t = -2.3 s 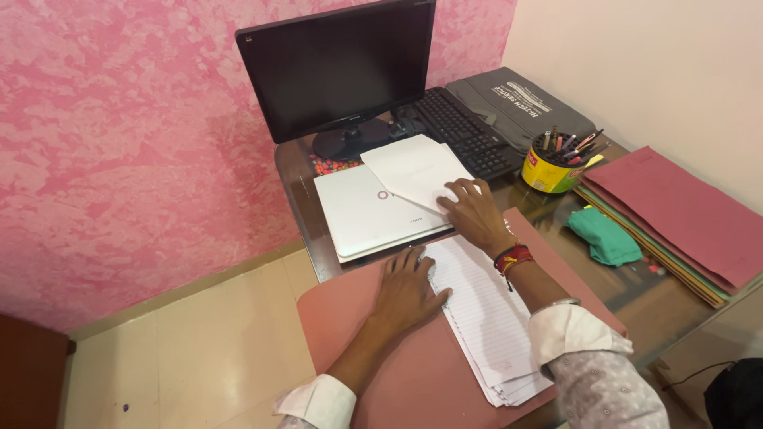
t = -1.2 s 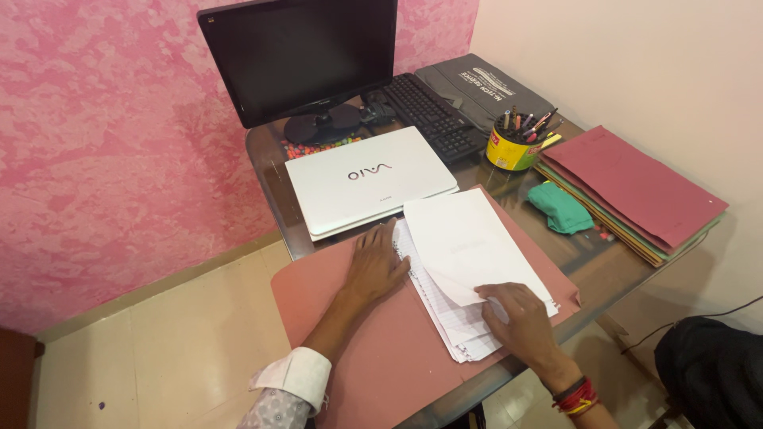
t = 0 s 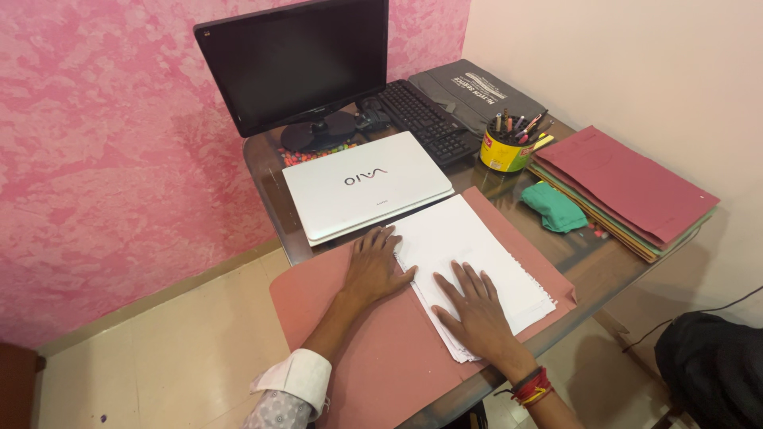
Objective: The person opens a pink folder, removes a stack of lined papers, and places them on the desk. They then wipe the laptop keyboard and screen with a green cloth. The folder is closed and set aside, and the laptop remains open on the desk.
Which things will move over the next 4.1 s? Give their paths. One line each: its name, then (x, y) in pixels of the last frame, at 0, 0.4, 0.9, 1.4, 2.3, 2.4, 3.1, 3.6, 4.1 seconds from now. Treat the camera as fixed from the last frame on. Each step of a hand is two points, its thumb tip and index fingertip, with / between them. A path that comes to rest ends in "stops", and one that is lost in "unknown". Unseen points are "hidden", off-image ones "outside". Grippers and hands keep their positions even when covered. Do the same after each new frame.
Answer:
pink folder with handwritten label: (399, 334) (399, 334) (406, 311) (401, 313) (380, 324) (380, 318) (453, 293) (447, 297) (443, 302)
left hand: (414, 270)/(397, 238) (408, 277)/(395, 244) (321, 335)/(299, 303) (308, 348)/(310, 325) (257, 286)/(250, 253) (256, 288)/(256, 249) (461, 325)/(464, 277) (422, 305)/(401, 261) (406, 296)/(381, 258)
right hand: (435, 307)/(436, 271) (438, 306)/(436, 271) (470, 289)/(476, 258) (525, 259)/(539, 244) (497, 289)/(488, 277) (496, 292)/(488, 279) (536, 268)/(530, 259) (491, 278)/(506, 270) (485, 279)/(494, 283)

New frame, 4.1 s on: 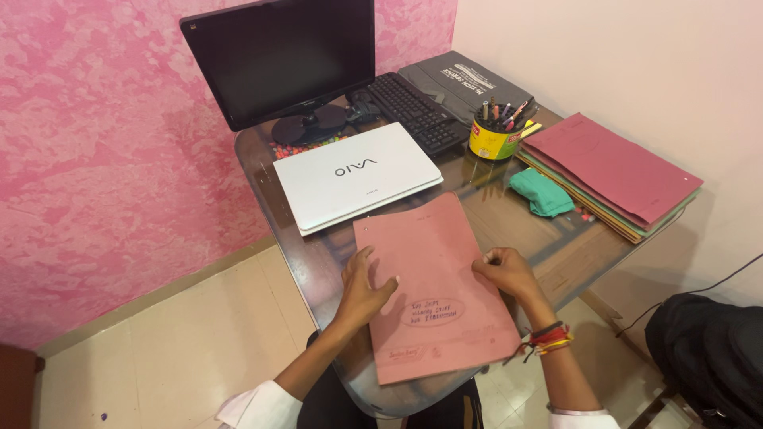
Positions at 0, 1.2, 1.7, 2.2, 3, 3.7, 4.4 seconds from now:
pink folder with handwritten label: (433, 288) (437, 245) (500, 221) (620, 161) (606, 149) (579, 149) (579, 149)
green cloth: (541, 192) (541, 192) (541, 192) (541, 192) (541, 192) (533, 180) (441, 188)
left hand: (396, 282)/(371, 247) (377, 262)/(373, 253) (399, 224)/(415, 217) (414, 207)/(419, 196) (426, 211)/(429, 200) (426, 211)/(426, 198) (357, 203)/(342, 180)
right hand: (473, 264)/(482, 269) (488, 275)/(479, 268) (520, 270)/(521, 258) (621, 203)/(620, 196) (606, 185)/(609, 180) (554, 183)/(557, 180) (441, 210)/(442, 191)

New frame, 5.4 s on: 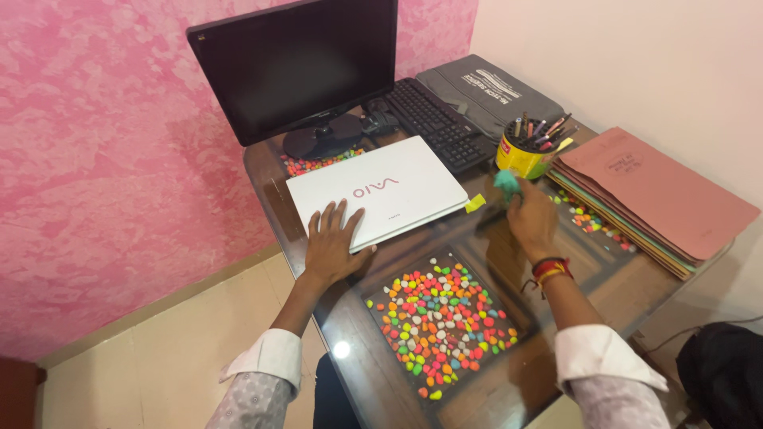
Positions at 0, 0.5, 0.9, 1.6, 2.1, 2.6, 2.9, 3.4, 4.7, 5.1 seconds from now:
green cloth: (507, 185) (400, 251) (421, 232) (355, 274) (329, 283) (339, 281) (424, 228) (446, 192) (528, 361) (542, 377)
white VAIO laptop: (377, 194) (377, 194) (377, 194) (377, 194) (377, 194) (377, 194) (377, 194) (376, 192) (433, 310) (440, 326)
small yellow paper slip: (475, 204) (475, 204) (475, 204) (346, 303) (308, 306) (291, 302) (227, 305) stops
left hand: (374, 248)/(360, 208) (361, 230)/(359, 213) (358, 227)/(358, 214) (352, 221)/(357, 215) (317, 261)/(312, 241) (295, 294)/(294, 285) (263, 284)/(239, 263) (337, 233)/(308, 226) (374, 376)/(330, 337) (381, 404)/(336, 355)
right hand: (515, 197)/(512, 180) (409, 275)/(394, 256) (441, 244)/(435, 228) (381, 284)/(366, 266) (334, 276)/(337, 266) (351, 269)/(351, 261) (439, 222)/(443, 222) (453, 185)/(459, 188) (535, 341)/(540, 335) (549, 355)/(551, 345)

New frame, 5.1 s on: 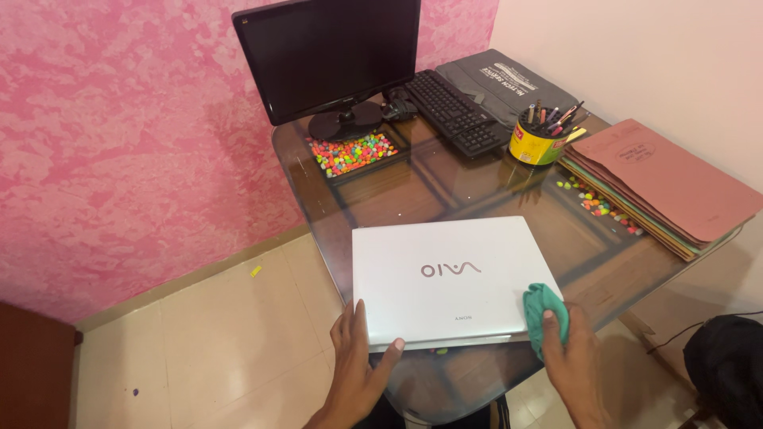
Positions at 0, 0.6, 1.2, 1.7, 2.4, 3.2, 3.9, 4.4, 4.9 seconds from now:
green cloth: (544, 315) (591, 283) (595, 270) (597, 191) (479, 252) (471, 299) (470, 245) (503, 230) (504, 242)
white VAIO laptop: (453, 281) (460, 281) (461, 279) (453, 259) (447, 243) (446, 244) stops
left hand: (398, 347)/(358, 304) (357, 314)/(351, 275) (357, 256)/(362, 239) (355, 182)/(350, 198) (357, 176)/(358, 204) (380, 221)/(369, 192) (379, 228)/(379, 221) (379, 227)/(375, 215) (377, 225)/(372, 218)
right hand: (552, 311)/(555, 306) (602, 277)/(592, 285) (609, 257)/(598, 258) (604, 193)/(605, 186) (479, 272)/(477, 248) (457, 322)/(469, 301) (453, 264)/(465, 240) (489, 238)/(498, 227) (509, 261)/(509, 241)

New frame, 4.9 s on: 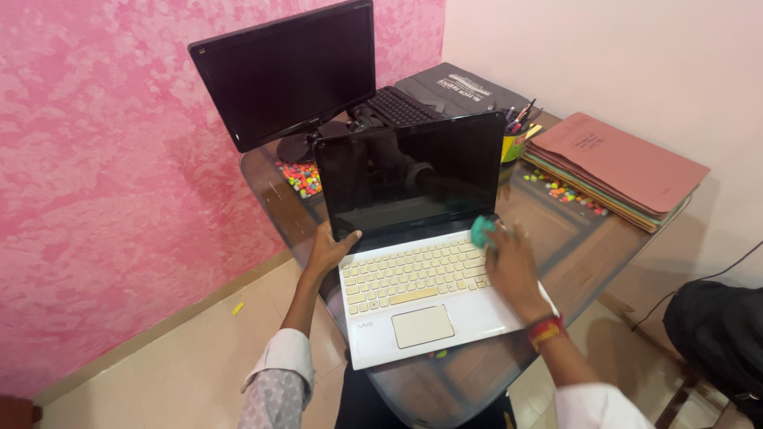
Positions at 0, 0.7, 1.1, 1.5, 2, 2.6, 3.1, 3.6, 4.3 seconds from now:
green cloth: (483, 231) (442, 235) (477, 231) (496, 247) (491, 256) (501, 256) (458, 240) (422, 230) (511, 235)
right hand: (490, 249)/(487, 230) (450, 251)/(440, 236) (486, 251)/(476, 229) (512, 269)/(499, 246) (498, 275)/(487, 257) (508, 268)/(494, 255) (475, 251)/(460, 239) (432, 244)/(414, 229) (502, 246)/(495, 228)

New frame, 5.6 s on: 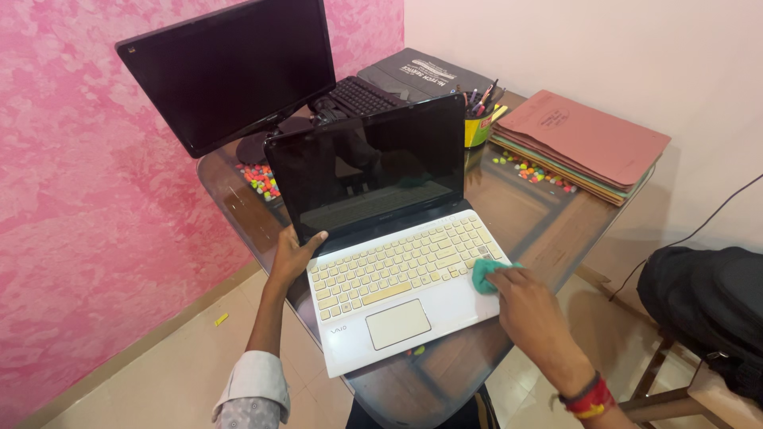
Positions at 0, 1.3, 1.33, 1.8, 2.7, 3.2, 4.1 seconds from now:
green cloth: (488, 275) (510, 279) (512, 282) (432, 305) (469, 292) (403, 270) (448, 215)
right hand: (506, 297)/(490, 279) (513, 307)/(504, 279) (509, 311)/(502, 282) (403, 336)/(398, 312) (449, 306)/(451, 282) (384, 290)/(387, 267) (430, 223)/(440, 203)

